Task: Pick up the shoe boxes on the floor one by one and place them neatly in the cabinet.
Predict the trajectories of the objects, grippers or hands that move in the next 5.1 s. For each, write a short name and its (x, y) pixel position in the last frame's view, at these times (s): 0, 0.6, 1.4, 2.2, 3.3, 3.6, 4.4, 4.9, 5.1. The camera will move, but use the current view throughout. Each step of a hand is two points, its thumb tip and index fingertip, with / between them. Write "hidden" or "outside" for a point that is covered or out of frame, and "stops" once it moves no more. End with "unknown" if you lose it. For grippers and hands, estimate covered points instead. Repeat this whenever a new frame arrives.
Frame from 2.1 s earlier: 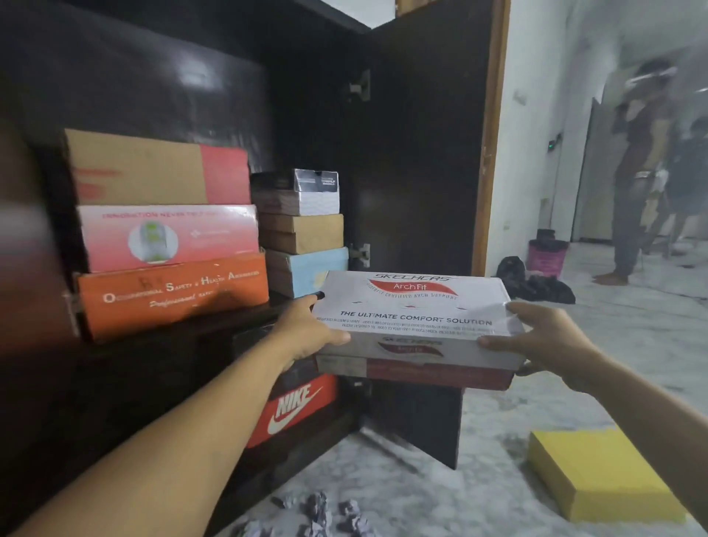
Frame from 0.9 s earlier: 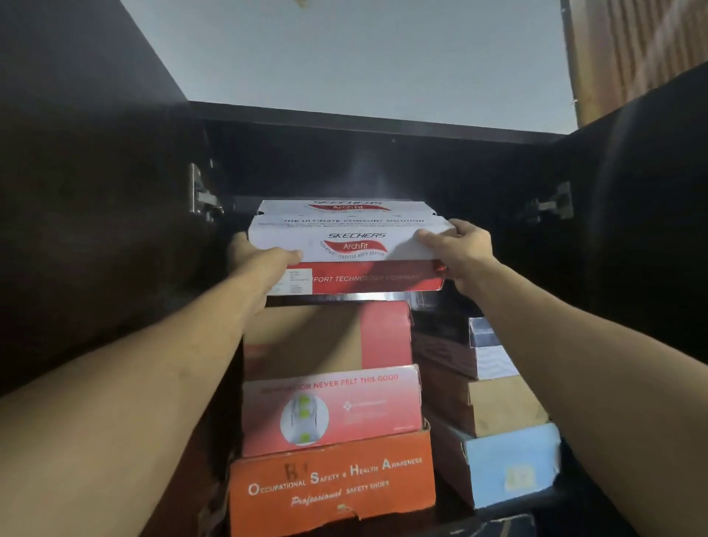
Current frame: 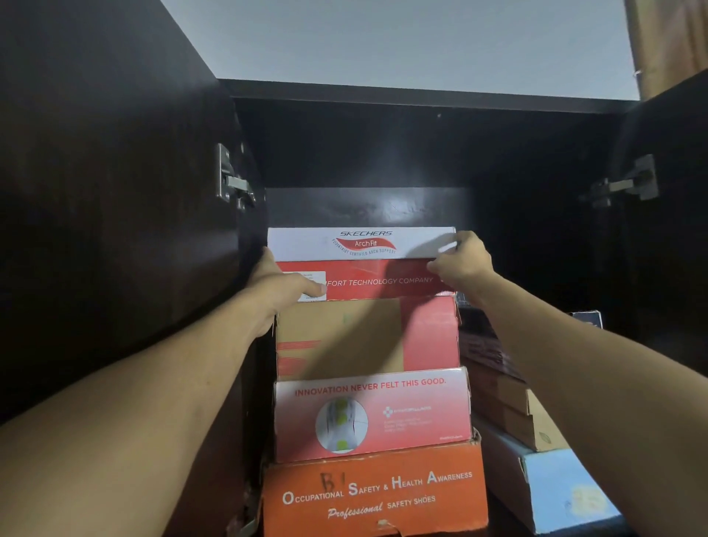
left hand: (323, 293)/(297, 259) (466, 388)/(450, 354) unknown
right hand: (434, 264)/(445, 245) (542, 350)/(546, 341) unknown

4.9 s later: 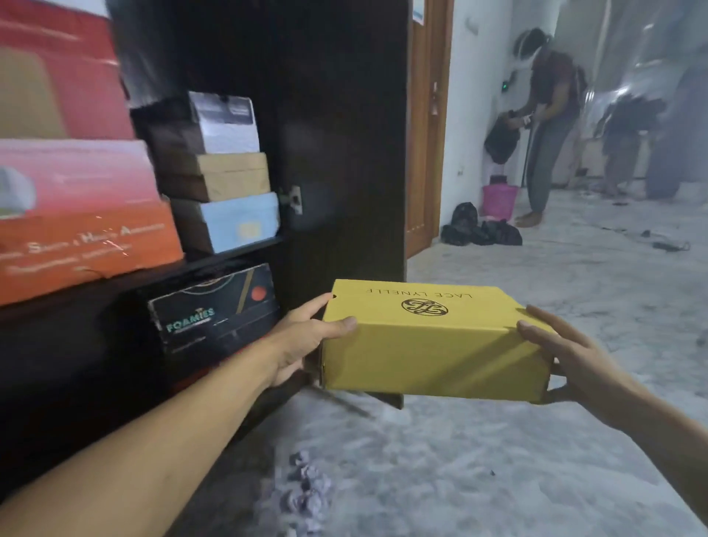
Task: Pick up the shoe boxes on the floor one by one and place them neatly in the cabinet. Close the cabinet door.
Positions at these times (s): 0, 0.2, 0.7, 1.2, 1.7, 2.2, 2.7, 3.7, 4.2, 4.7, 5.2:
yellow shoe box: (436, 339) (366, 265) (205, 56) outside outside outside outside outside stops
dark wooden cabinet door: (343, 166) (343, 166) (343, 166) (343, 166) (343, 166) (343, 166) (343, 166) (343, 166) (343, 166) (343, 166) (328, 214)
left hand: (365, 322)/(345, 290) (281, 245)/(270, 235) outside outside outside outside outside outside (233, 263)/(220, 237) (334, 334)/(320, 304) (332, 322)/(315, 293)
right hand: (521, 327)/(518, 306) (457, 244)/(463, 225) (306, 23)/(328, 24) outside outside outside outside (132, 56)/(158, 63) (315, 213)/(325, 214) (404, 270)/(418, 259) (402, 236)/(391, 238)

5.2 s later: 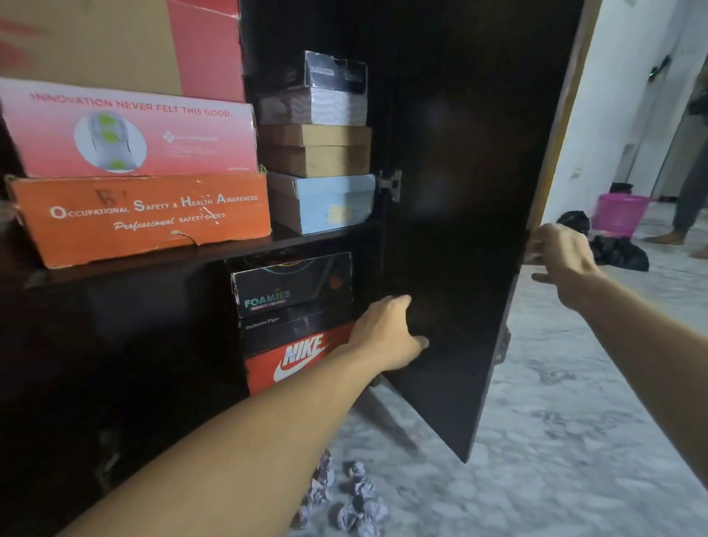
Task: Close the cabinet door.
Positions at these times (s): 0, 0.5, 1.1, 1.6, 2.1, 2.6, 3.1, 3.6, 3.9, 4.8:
dark wooden cabinet door: (465, 194) (372, 171) (330, 187) (315, 182) (296, 124) stops
dark wooden cabinet door: hidden hidden hidden hidden hidden hidden outside (12, 102) (121, 125) (131, 137)
left hand: (428, 335)/(409, 295) (361, 291)/(357, 281) (293, 278)/(274, 218) (263, 265)/(263, 208) (256, 264)/(251, 211) (82, 203)/(62, 119) unknown
right hand: (539, 238)/(520, 239) (367, 209)/(388, 197) (301, 204)/(330, 157) (305, 228)/(312, 165) (304, 226)/(305, 180) (152, 72)/(174, 36) unknown

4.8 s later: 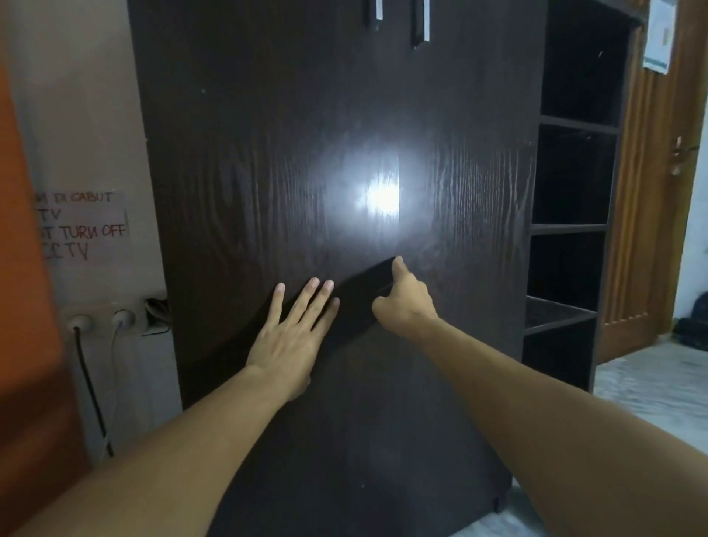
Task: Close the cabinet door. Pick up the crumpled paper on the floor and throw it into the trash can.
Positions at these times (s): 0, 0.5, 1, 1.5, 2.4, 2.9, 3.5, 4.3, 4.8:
dark wooden cabinet door: (282, 238) (317, 447) stops
trash can with black liner: (636, 509) (636, 509) (636, 509) (635, 488) outside (592, 536) stops
left hand: (304, 366)/(333, 292) (330, 376)/(338, 298) (536, 500)/(524, 431) outside/(576, 483) outside/(528, 517) outside outside outside outside
right hand: (383, 304)/(398, 258) (439, 393)/(442, 382) (621, 493)/(616, 483) (641, 515)/(628, 486) outside outside outside outside outside

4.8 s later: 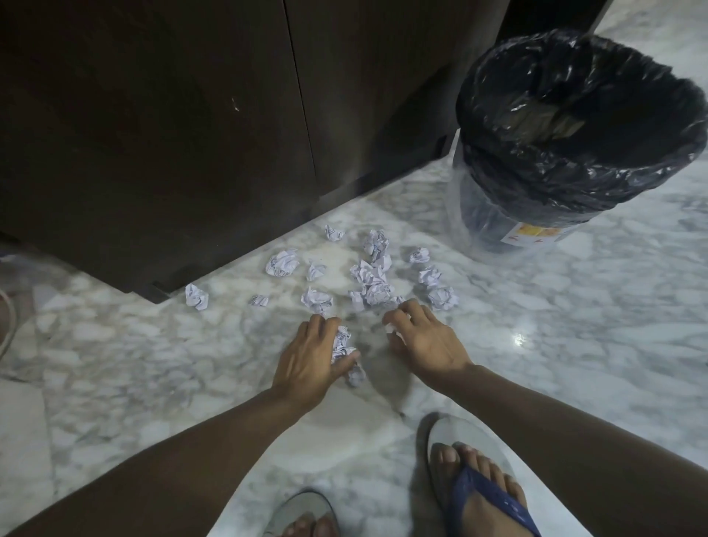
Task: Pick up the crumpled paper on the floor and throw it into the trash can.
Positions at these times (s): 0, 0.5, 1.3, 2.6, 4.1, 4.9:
handful of crumpled paper: (342, 345) (461, 99) hidden hidden hidden hidden
handful of crumpled paper: (394, 326) (564, 123) hidden hidden hidden hidden
handful of crumpled paper: (370, 279) (370, 279) (370, 279) (370, 279) (340, 305) (340, 291)
handful of crumpled paper: (433, 281) (433, 281) (433, 281) hidden (421, 318) (429, 306)
left hand: (356, 351)/(338, 328) (473, 120)/(437, 98) (570, 102)/(553, 56) (393, 316)/(381, 256) (380, 343)/(346, 278) (344, 294)/(335, 293)
right hand: (391, 335)/(387, 320) (570, 100)/(585, 74) (630, 85)/(643, 67) (391, 287)/(404, 244) (398, 349)/(423, 279) (407, 312)/(418, 295)

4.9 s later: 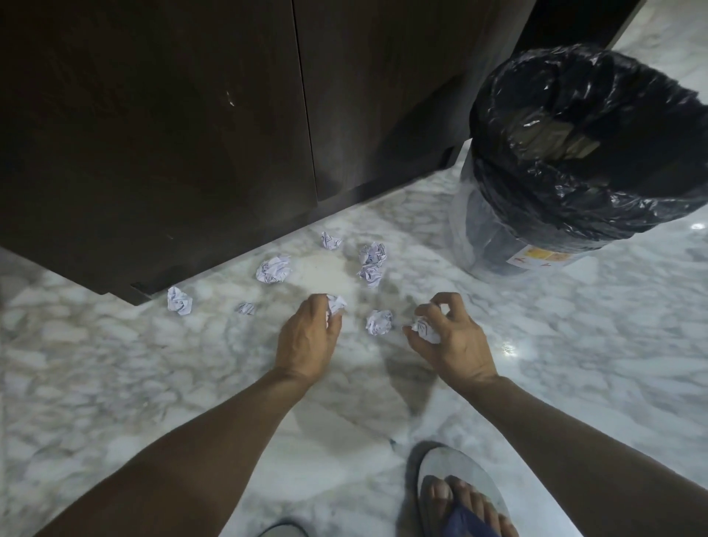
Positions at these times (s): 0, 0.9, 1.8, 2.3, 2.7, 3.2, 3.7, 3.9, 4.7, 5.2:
handful of crumpled paper: (273, 269) (273, 269) (273, 269) (273, 269) (273, 268) (273, 308) (354, 204) (439, 104) (539, 162) (579, 172)
handful of crumpled paper: (374, 264) (374, 264) (374, 264) (369, 258) (347, 240) (392, 217) (464, 182) (628, 88) hidden hidden
left hand: (338, 308)/(328, 306) (634, 74)/(576, 75) (269, 316)/(185, 301) (296, 312)/(247, 256) (296, 301)/(279, 249) (294, 309)/(272, 307) (368, 184)/(353, 210) (456, 71)/(435, 125) (618, 3)/(590, 71) (591, 187)/(532, 124)
right hand: (404, 331)/(416, 314) outside (345, 335)/(379, 253) (336, 315)/(344, 242) (325, 291)/(319, 232) (342, 288)/(340, 279) (441, 175)/(447, 167) (601, 72)/(619, 61) (682, 82)/(642, 121) (615, 201)/(689, 171)

